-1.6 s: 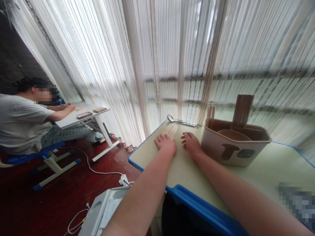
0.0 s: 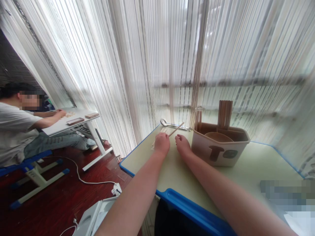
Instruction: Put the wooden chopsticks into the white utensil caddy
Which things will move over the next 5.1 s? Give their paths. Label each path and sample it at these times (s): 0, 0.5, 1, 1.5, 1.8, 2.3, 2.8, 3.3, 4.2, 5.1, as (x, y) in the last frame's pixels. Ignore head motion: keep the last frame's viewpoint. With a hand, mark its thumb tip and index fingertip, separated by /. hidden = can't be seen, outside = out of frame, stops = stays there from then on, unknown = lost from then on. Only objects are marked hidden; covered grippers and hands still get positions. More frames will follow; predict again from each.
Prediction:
pair of light wooden chopsticks: (176, 130) (179, 122) (205, 100) (212, 106) (215, 100) (228, 121) (226, 122) (212, 120) (202, 123) (201, 121)
left hand: (167, 136)/(167, 138) (171, 134)/(172, 135) (196, 115)/(198, 117) (200, 109)/(199, 109) (211, 92)/(207, 90) (200, 102)/(198, 102) (197, 111)/(195, 110) (199, 114)/(196, 111) (202, 116)/(198, 116) (204, 113)/(197, 115)
right hand: (176, 136)/(176, 135) (177, 127)/(175, 127) (202, 108)/(197, 109) (208, 109)/(205, 111) (212, 104)/(208, 107) (199, 121)/(199, 125) (227, 115)/(229, 117) (214, 113)/(208, 113) (204, 117)/(200, 119) (204, 116)/(201, 116)

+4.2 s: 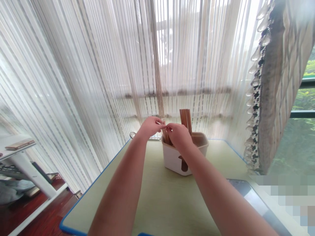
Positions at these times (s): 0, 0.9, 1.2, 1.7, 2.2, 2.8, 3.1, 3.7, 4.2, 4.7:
pair of light wooden chopsticks: hidden hidden hidden hidden hidden (137, 170) (140, 173) (143, 176) (143, 179) (155, 181)
left hand: (167, 126)/(164, 127) (169, 122)/(163, 125) (166, 116)/(159, 120) (123, 141)/(123, 138) (130, 156)/(129, 158) (134, 156)/(130, 156) (134, 156)/(129, 155) (135, 150)/(134, 149) (136, 156)/(134, 154) (136, 153)/(134, 153)
right hand: (169, 127)/(166, 130) (169, 126)/(167, 126) (171, 122)/(167, 120) (137, 166)/(134, 160) (138, 178)/(128, 173) (143, 173)/(133, 162) (144, 172)/(138, 172) (148, 168)/(143, 171) (141, 170)/(142, 171) (155, 173)/(154, 171)

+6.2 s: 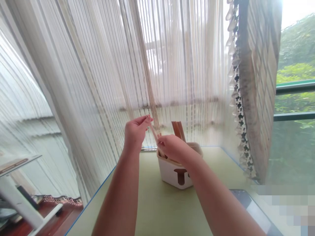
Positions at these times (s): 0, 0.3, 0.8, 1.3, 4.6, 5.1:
pair of light wooden chopsticks: hidden hidden hidden hidden (135, 192) (134, 168)
left hand: (152, 116)/(151, 116) (155, 122)/(152, 120) (153, 123)/(150, 124) (152, 132)/(150, 132) (127, 173)/(125, 172) (136, 164)/(139, 158)
right hand: (160, 143)/(160, 148) (161, 149)/(161, 152) (166, 148)/(166, 148) (160, 138)/(160, 140) (137, 190)/(133, 193) (135, 162)/(132, 164)

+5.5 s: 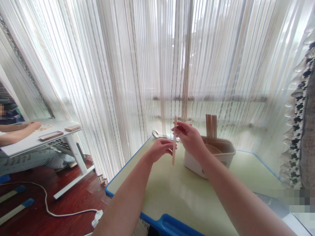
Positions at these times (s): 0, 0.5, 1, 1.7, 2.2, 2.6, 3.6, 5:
pair of light wooden chopsticks: (175, 141) (186, 137) (208, 126) (198, 133) (195, 134) hidden hidden hidden
pair of light wooden chopsticks: (157, 155) (157, 155) (157, 155) (157, 155) (157, 155) (157, 155) (156, 150) (163, 139)
left hand: (175, 145)/(176, 146) (189, 150)/(191, 149) (210, 136)/(208, 137) (201, 143)/(200, 146) (198, 142)/(197, 145) (177, 136)/(173, 133) (156, 160)/(156, 161) (158, 152)/(159, 152)
right hand: (176, 129)/(173, 124) (185, 125)/(182, 122) (210, 114)/(206, 114) (204, 125)/(199, 123) (200, 127)/(193, 127) (193, 124)/(189, 116) (169, 164)/(164, 155) (169, 153)/(167, 150)

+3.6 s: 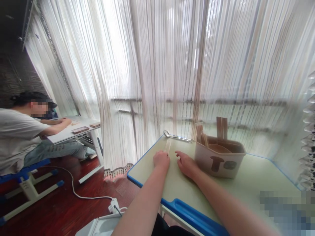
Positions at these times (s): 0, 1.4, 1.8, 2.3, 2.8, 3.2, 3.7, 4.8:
pair of light wooden chopsticks: (168, 147) (175, 137) (182, 144) (181, 144) (180, 145) (184, 124) (223, 121) (209, 139)
left hand: (168, 156)/(167, 157) (170, 149)/(171, 149) (177, 155)/(179, 155) (178, 157)/(180, 158) (178, 157)/(180, 158) (187, 142)/(188, 140) (210, 136)/(205, 135) (208, 135)/(208, 133)
right hand: (180, 160)/(175, 152) (180, 150)/(178, 148) (181, 147)/(179, 147) (181, 148)/(179, 149) (180, 149)/(179, 149) (188, 132)/(185, 133) (223, 127)/(220, 130) (214, 144)/(215, 147)

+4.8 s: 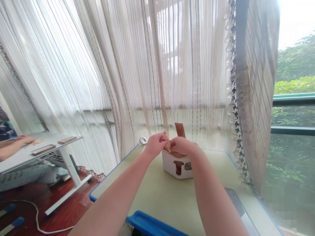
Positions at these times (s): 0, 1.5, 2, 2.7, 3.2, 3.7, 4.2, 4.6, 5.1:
pair of light wooden chopsticks: (137, 159) (137, 159) (137, 159) (137, 159) (138, 158) (149, 156) (145, 154) (145, 154) (143, 151)
left hand: (167, 142)/(168, 139) (169, 141)/(170, 137) (167, 145)/(166, 141) (135, 163)/(135, 158) (131, 166)/(132, 166) (139, 169)/(139, 169) (141, 173)/(143, 171) (141, 172)/(143, 172) (141, 169)/(143, 168)
right hand: (172, 149)/(173, 151) (172, 138)/(171, 141) (171, 145)/(171, 148) (161, 136)/(162, 134) (142, 168)/(141, 167) (146, 158)/(146, 157) (140, 159)/(141, 159) (141, 160)/(141, 159) (140, 157)/(139, 157)

